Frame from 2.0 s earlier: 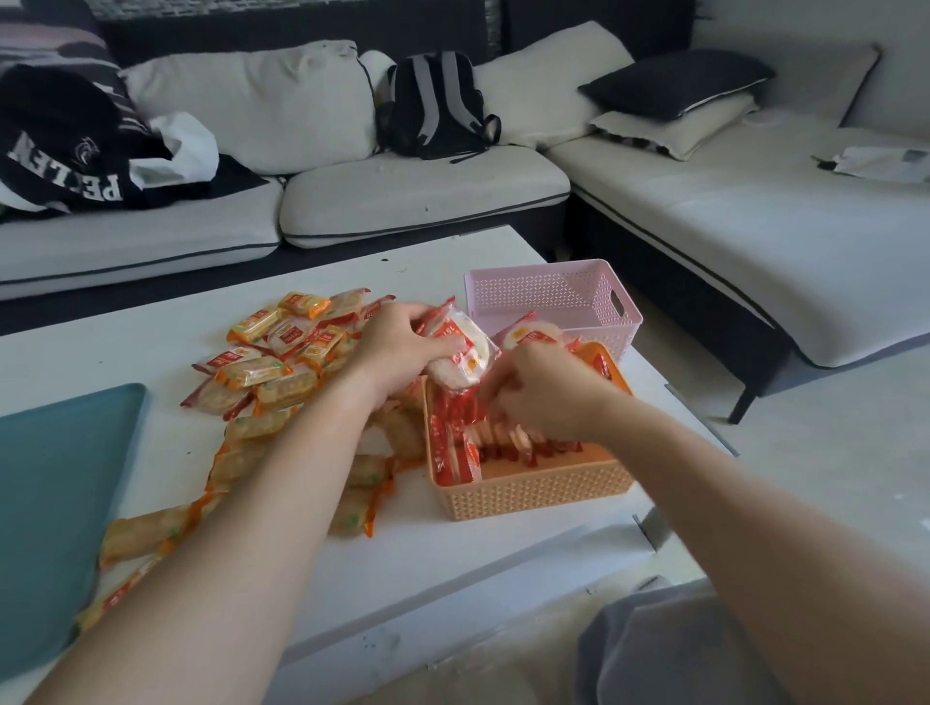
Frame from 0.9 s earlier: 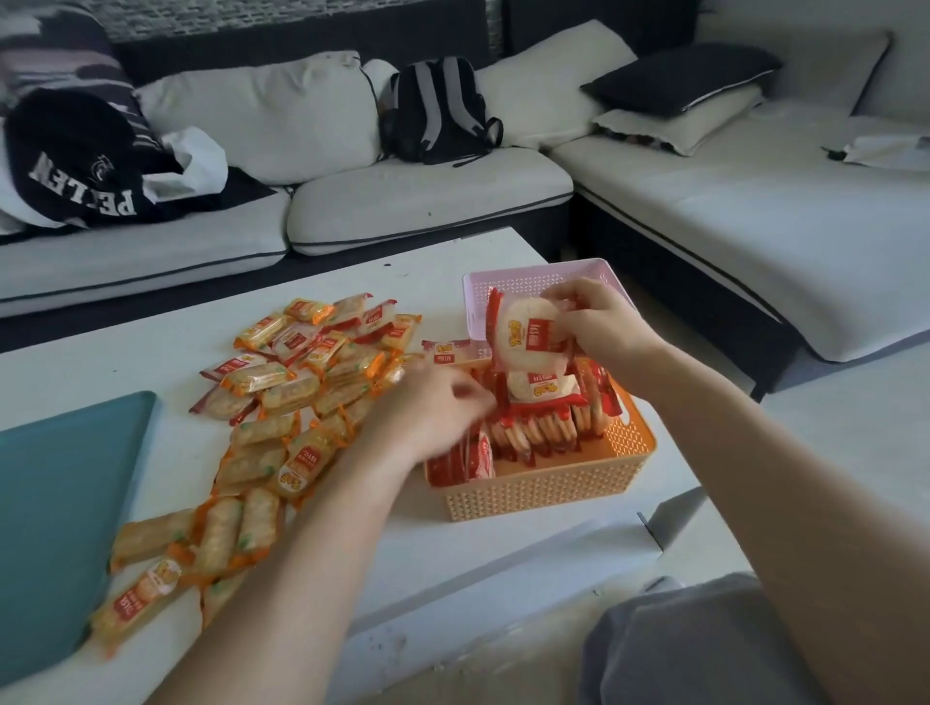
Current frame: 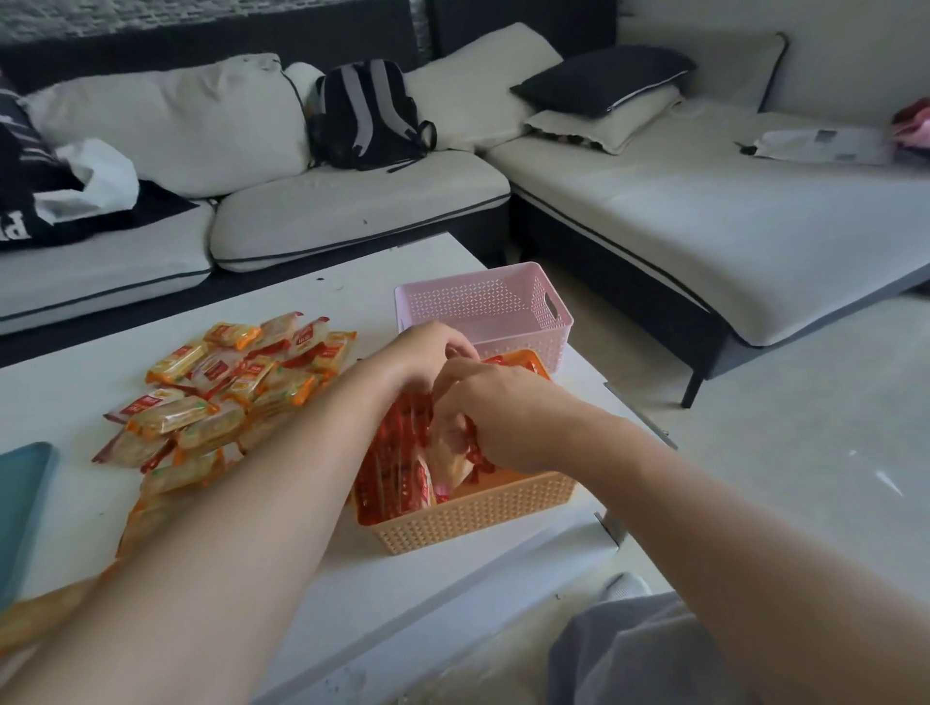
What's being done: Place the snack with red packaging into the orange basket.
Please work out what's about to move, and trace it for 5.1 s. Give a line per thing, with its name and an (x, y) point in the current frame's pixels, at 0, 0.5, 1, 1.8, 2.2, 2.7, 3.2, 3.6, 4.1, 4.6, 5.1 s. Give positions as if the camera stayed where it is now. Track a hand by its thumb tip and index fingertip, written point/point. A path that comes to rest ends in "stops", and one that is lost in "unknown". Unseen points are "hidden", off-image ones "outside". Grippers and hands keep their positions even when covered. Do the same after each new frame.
red-wrapped round rice cracker: (456, 370) (451, 353) (374, 374) (443, 459) hidden hidden hidden hidden hidden hidden hidden
red-wrapped round rice cracker: (145, 406) (145, 406) (145, 406) (145, 406) (145, 406) (145, 406) (145, 406) (145, 406) (152, 401) (129, 406) (144, 319)
red-wrapped round rice cracker: (134, 448) (134, 448) (134, 448) (134, 448) (134, 448) (134, 448) (134, 448) (134, 448) (134, 448) (106, 456) (172, 356)
bunch of red-wrapped rice crackers: hidden hidden hidden hidden hidden hidden hidden hidden (188, 375) (183, 377) (277, 379)
left hand: (456, 382)/(478, 365) (467, 369)/(439, 329) (365, 348)/(362, 337) (444, 439)/(429, 438) (467, 449)/(435, 418) (402, 477)/(412, 484) (48, 683)/(34, 634) (55, 658)/(47, 636) (115, 390)/(98, 422) (137, 418)/(120, 422) (155, 338)/(177, 333)
right hand: (482, 439)/(454, 447) (478, 441)/(437, 464) (452, 465)/(426, 488) (489, 420)/(469, 435) (482, 440)/(482, 468) (446, 439)/(452, 458) (149, 658)/(111, 555) (114, 635)/(108, 564) (214, 374)/(215, 358) (204, 387)/(212, 348) (221, 349)/(192, 336)

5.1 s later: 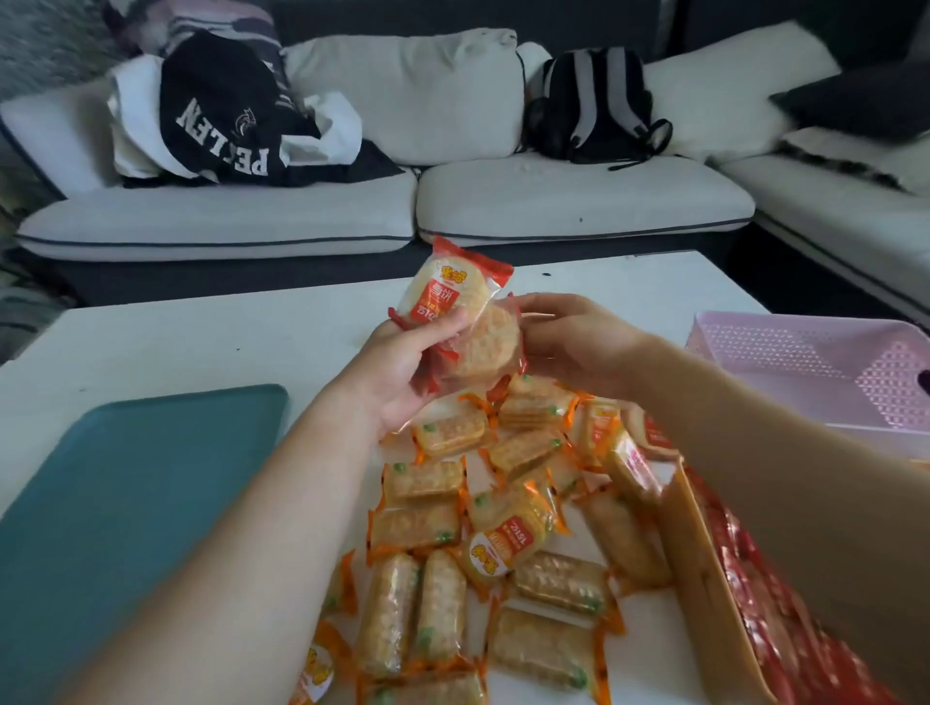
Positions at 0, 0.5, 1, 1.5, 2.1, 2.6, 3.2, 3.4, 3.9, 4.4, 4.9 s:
red-wrapped round rice cracker: (446, 288) (429, 313) (455, 293) (482, 284) (517, 234) (905, 432) (847, 476) (847, 476) outside outside outside
red-wrapped round rice cracker: (484, 343) (465, 341) (485, 320) (504, 323) (567, 300) outside (910, 571) (895, 564) outside hidden hidden
bunch of red-wrapped rice crackers: (544, 392) (661, 429) (548, 325) (548, 314) (665, 317) outside outside outside outside hidden hidden
red-wrapped round rice cracker: hidden hidden hidden hidden hidden hidden hidden hidden hidden outside (885, 408)
left hand: (469, 316)/(474, 313) (462, 316)/(449, 323) (481, 301)/(470, 311) (504, 306)/(501, 306) (555, 264)/(553, 271) outside/(886, 483) (874, 515)/(741, 398) (852, 505)/(771, 415) outside outside outside/(841, 430)
right hand: (517, 344)/(493, 320) (664, 423)/(632, 375) (541, 295)/(552, 312) (530, 300)/(534, 299) (624, 284)/(590, 289) outside outside outside/(929, 411) outside outside outside

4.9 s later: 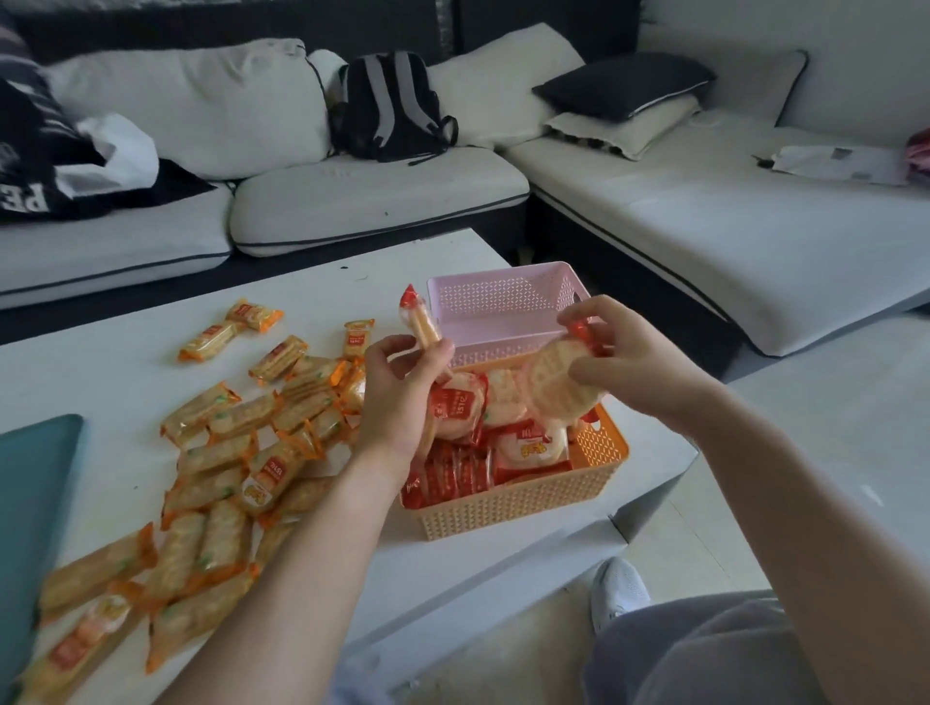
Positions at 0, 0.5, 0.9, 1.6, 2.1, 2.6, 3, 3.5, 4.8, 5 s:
red-wrapped round rice cracker: (561, 381) (557, 431) (554, 411) (541, 423) (508, 454) (509, 460) (509, 460) (509, 460) hidden hidden
red-wrapped round rice cracker: (421, 321) (436, 331) (422, 332) (474, 328) (451, 325) (447, 328) (452, 326) (453, 329) (444, 331) (441, 331)
red-wrapped round rice cracker: hidden hidden hidden hidden hidden hidden (540, 381) (580, 383) (526, 447) (526, 447)
red-wrapped round rice cracker: (504, 398) (504, 398) (504, 398) (504, 398) (504, 398) (504, 398) (504, 398) (504, 398) (504, 398) (494, 368)
left hand: (452, 344)/(425, 340) (467, 344)/(432, 344) (446, 335)/(423, 347) (488, 347)/(466, 347) (475, 326)/(455, 339) (470, 326)/(453, 341) (472, 327)/(456, 342) (468, 326)/(455, 343) stops
right hand: (573, 373)/(556, 329) (576, 393)/(562, 401) (560, 367)/(533, 364) (549, 393)/(543, 368) (519, 405)/(522, 419) (495, 419)/(517, 440) (510, 415)/(534, 449) (580, 370)/(572, 368) (546, 351)/(551, 358) (495, 384)/(520, 343)

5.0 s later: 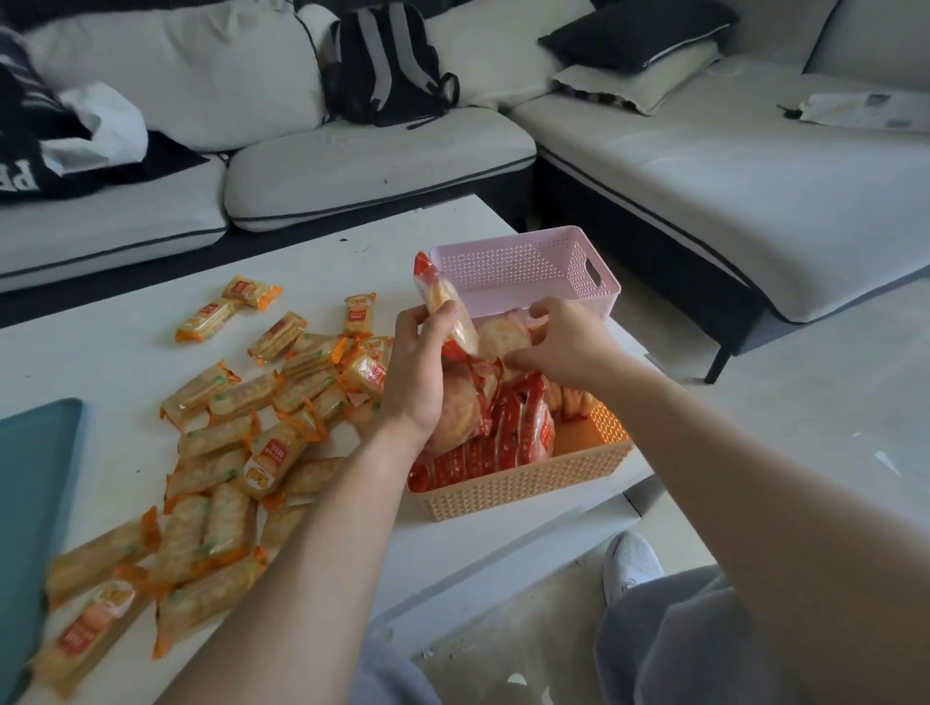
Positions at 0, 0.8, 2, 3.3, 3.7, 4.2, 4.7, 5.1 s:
red-wrapped round rice cracker: hidden hidden hidden (543, 357) (589, 338) (634, 383) (627, 372) (612, 400)
red-wrapped round rice cracker: (443, 302) (516, 293) (626, 362) (588, 424) (588, 424) hidden hidden hidden
red-wrapped round rice cracker: (503, 342) (562, 394) hidden hidden hidden hidden hidden hidden
left hand: (466, 296)/(456, 315) (533, 327)/(498, 309) (562, 329)/(566, 322) (549, 349)/(542, 325) (579, 327)/(564, 305) (604, 395)/(588, 381) (587, 401)/(557, 396) (566, 394)/(563, 420)
right hand: (503, 359)/(530, 314) (538, 417)/(565, 416) (644, 345)/(616, 346) (587, 290)/(570, 346) (630, 271)/(614, 316) (629, 348)/(648, 356) (627, 334)/(654, 339) (608, 370)/(620, 385)

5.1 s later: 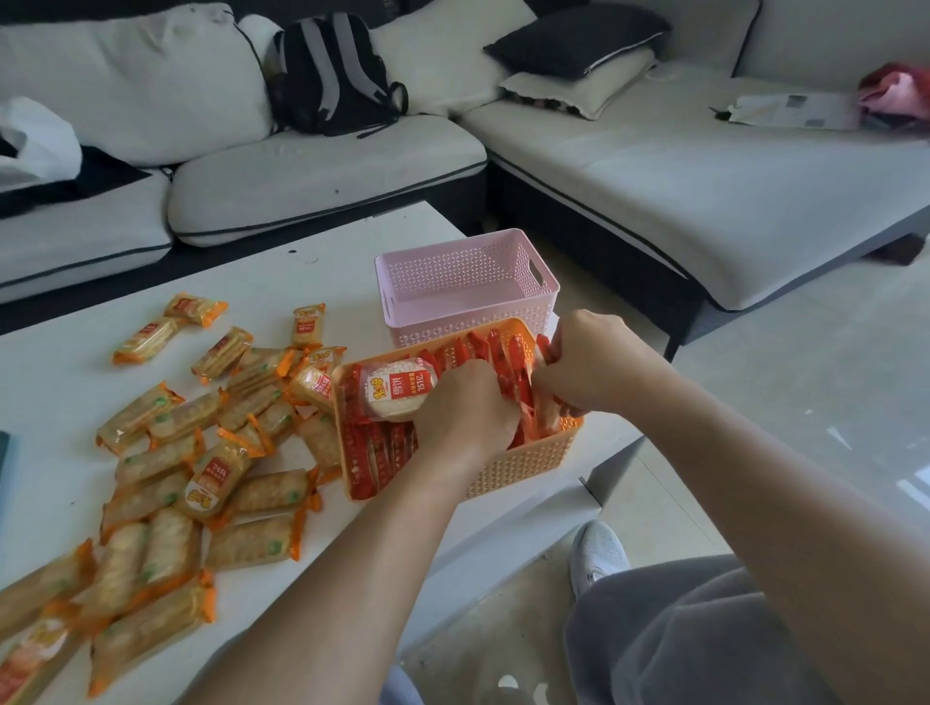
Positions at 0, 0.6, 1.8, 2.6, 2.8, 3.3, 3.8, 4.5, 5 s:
orange plastic basket: (458, 422) (458, 422) (458, 422) (458, 422) (458, 422) (458, 422) (458, 422) (435, 432) (264, 402)
red-wrapped round rice cracker: (398, 388) (426, 378) (422, 376) (553, 343) (570, 362) (556, 392) (554, 407) hidden hidden
left hand: (505, 392)/(503, 417) (444, 392)/(449, 340) (431, 376)/(427, 333) (568, 373)/(544, 340) (529, 357)/(516, 382) (534, 386)/(515, 413) (541, 375)/(516, 410) (357, 410)/(328, 421) (155, 359)/(178, 385)
right hand: (543, 366)/(555, 380) (527, 367)/(551, 381) (549, 349)/(550, 372) (582, 332)/(554, 322) (595, 334)/(556, 342) (573, 362)/(536, 377) (533, 376)/(543, 350) (514, 373)/(518, 391) (427, 307)/(415, 340)

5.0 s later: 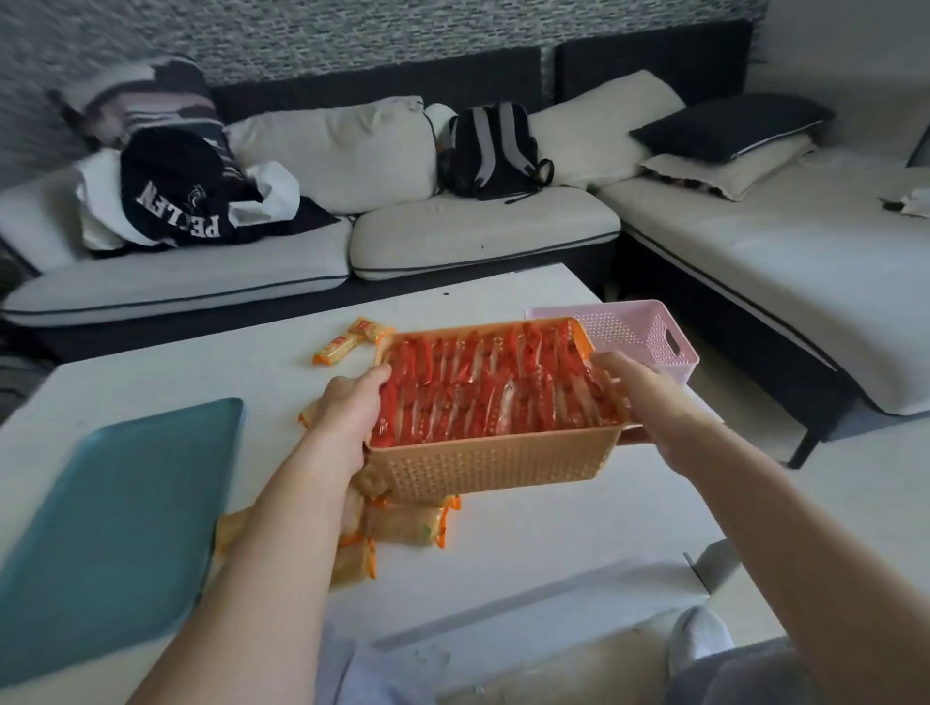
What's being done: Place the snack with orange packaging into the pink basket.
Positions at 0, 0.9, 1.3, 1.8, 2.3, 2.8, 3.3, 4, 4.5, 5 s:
orange plastic basket: (494, 407) (543, 285) (550, 316) stops
pink plastic basket: (625, 339) (591, 385) (596, 389) (594, 393) (594, 393) (594, 393) (594, 393) (594, 393) (594, 393) (595, 424)
bunch of orange-wrapped snack bars: hidden hidden hidden (334, 529) (344, 535) (335, 529) (339, 514) (393, 432) (549, 392) (549, 392)
bunch of orange-wrapped snack bars: hidden hidden hidden (411, 507) (394, 519) (398, 495) (384, 496) (433, 404) (596, 403) (601, 419)
left hand: (389, 365)/(393, 386) (476, 285)/(487, 294) (487, 323)/(496, 340) (346, 440)/(348, 440) (360, 572)/(347, 527) (358, 554)/(338, 536) (368, 515)/(293, 503) (387, 394)/(404, 408) (528, 344)/(520, 336) (482, 396)/(508, 385)
right hand: (595, 359)/(580, 384) (541, 398)/(535, 387) (523, 390)/(525, 367) (409, 439)/(416, 421) (398, 548)/(409, 498) (412, 526)/(421, 483) (389, 526)/(389, 463) (394, 401)/(406, 398) (596, 355)/(612, 342) (513, 412)/(511, 409)

